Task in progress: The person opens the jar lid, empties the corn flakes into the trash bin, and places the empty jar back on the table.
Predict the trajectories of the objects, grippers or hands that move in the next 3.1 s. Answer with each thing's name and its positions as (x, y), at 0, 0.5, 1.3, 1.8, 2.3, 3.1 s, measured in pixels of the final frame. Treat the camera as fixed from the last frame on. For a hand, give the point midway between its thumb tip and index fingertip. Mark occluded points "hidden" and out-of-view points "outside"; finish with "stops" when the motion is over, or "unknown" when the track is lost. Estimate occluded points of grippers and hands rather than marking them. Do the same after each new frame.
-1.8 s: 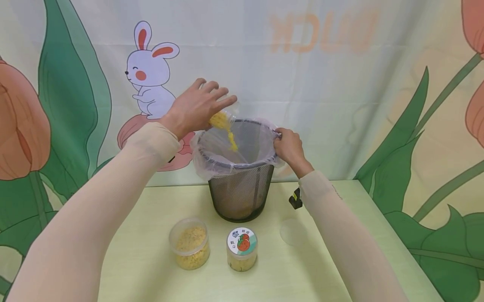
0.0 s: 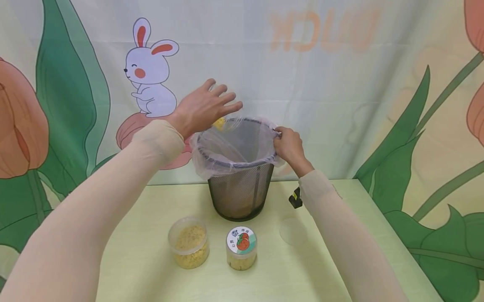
clear plastic jar: (225, 117) (227, 118) (229, 121) stops

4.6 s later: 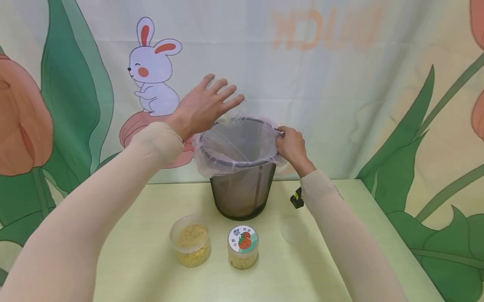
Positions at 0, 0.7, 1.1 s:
clear plastic jar: (227, 114) (219, 101) (213, 97)
left hand: (224, 112) (216, 106) (211, 105)

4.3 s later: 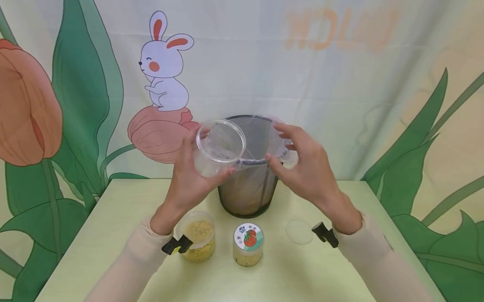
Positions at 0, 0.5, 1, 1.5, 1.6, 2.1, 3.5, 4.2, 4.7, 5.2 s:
clear plastic jar: (218, 148) (226, 171) (233, 188) (235, 199) (237, 201) (246, 212) (279, 202) (286, 222) (283, 232) (282, 236)
left hand: (217, 149) (224, 168) (230, 183) (230, 193) (231, 196) (239, 204) (234, 210) (232, 216) (234, 221) (237, 227)
right hand: (264, 143) (256, 167) (251, 181) (243, 192) (242, 194) (239, 200) (270, 191) (275, 206) (272, 215) (270, 220)

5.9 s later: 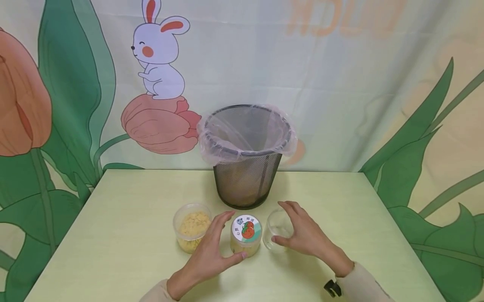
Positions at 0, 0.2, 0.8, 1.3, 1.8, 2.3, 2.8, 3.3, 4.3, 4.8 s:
clear plastic jar of corn flakes: (246, 242) (246, 242) (246, 242) (246, 241) (246, 240) (246, 239) (246, 235) (243, 225) (243, 216) (239, 212)
round lid with tomato label: (247, 228) (247, 228) (247, 228) (247, 229) (247, 229) (247, 228) (247, 224) (245, 215) (246, 208) (242, 204)
left hand: (236, 223) (236, 224) (235, 223) (238, 223) (241, 223) (243, 222) (244, 219) (242, 212) (241, 204) (236, 200)

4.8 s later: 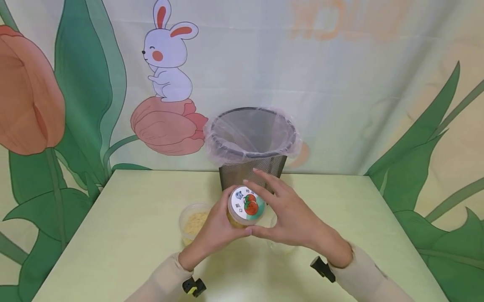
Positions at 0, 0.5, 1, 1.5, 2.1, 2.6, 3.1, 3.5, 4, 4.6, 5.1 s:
clear plastic jar of corn flakes: (244, 211) (242, 209) (242, 211) (243, 213) (241, 223) (240, 224) (242, 213) (243, 210) (242, 212) (239, 220) (238, 226)
round lid with tomato label: (247, 203) (248, 204) (249, 206) (251, 210) (249, 220) (248, 222) (250, 208) (250, 206) (250, 209) (247, 216) (246, 223)
left hand: (241, 201) (240, 199) (239, 201) (241, 205) (243, 214) (242, 215) (242, 206) (240, 202) (238, 202) (239, 210) (241, 219)
right hand: (240, 200) (233, 200) (231, 202) (234, 207) (236, 222) (233, 221) (237, 196) (235, 195) (232, 201) (232, 216) (235, 225)

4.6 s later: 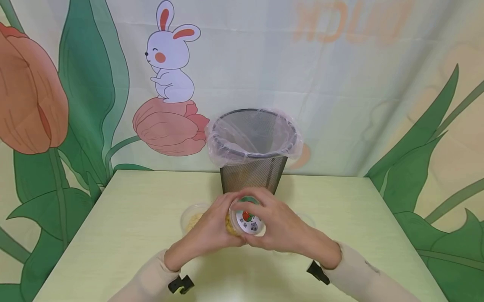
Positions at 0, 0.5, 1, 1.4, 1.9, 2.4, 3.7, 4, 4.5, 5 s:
clear plastic jar of corn flakes: (240, 220) (239, 226) (236, 233) (238, 224) (242, 213) (240, 213) (218, 190) (213, 188) (210, 185) (209, 185)
round lid with tomato label: (248, 216) (247, 223) (245, 232) (248, 220) (251, 208) (248, 210) (265, 209) (265, 220) (260, 243) (252, 254)
left hand: (241, 210) (242, 219) (240, 228) (243, 216) (243, 205) (242, 204) (220, 186) (215, 183) (212, 180) unknown
right hand: (234, 216) (236, 225) (237, 235) (232, 213) (236, 194) (234, 202) (251, 203) (250, 212) (244, 233) (238, 244)

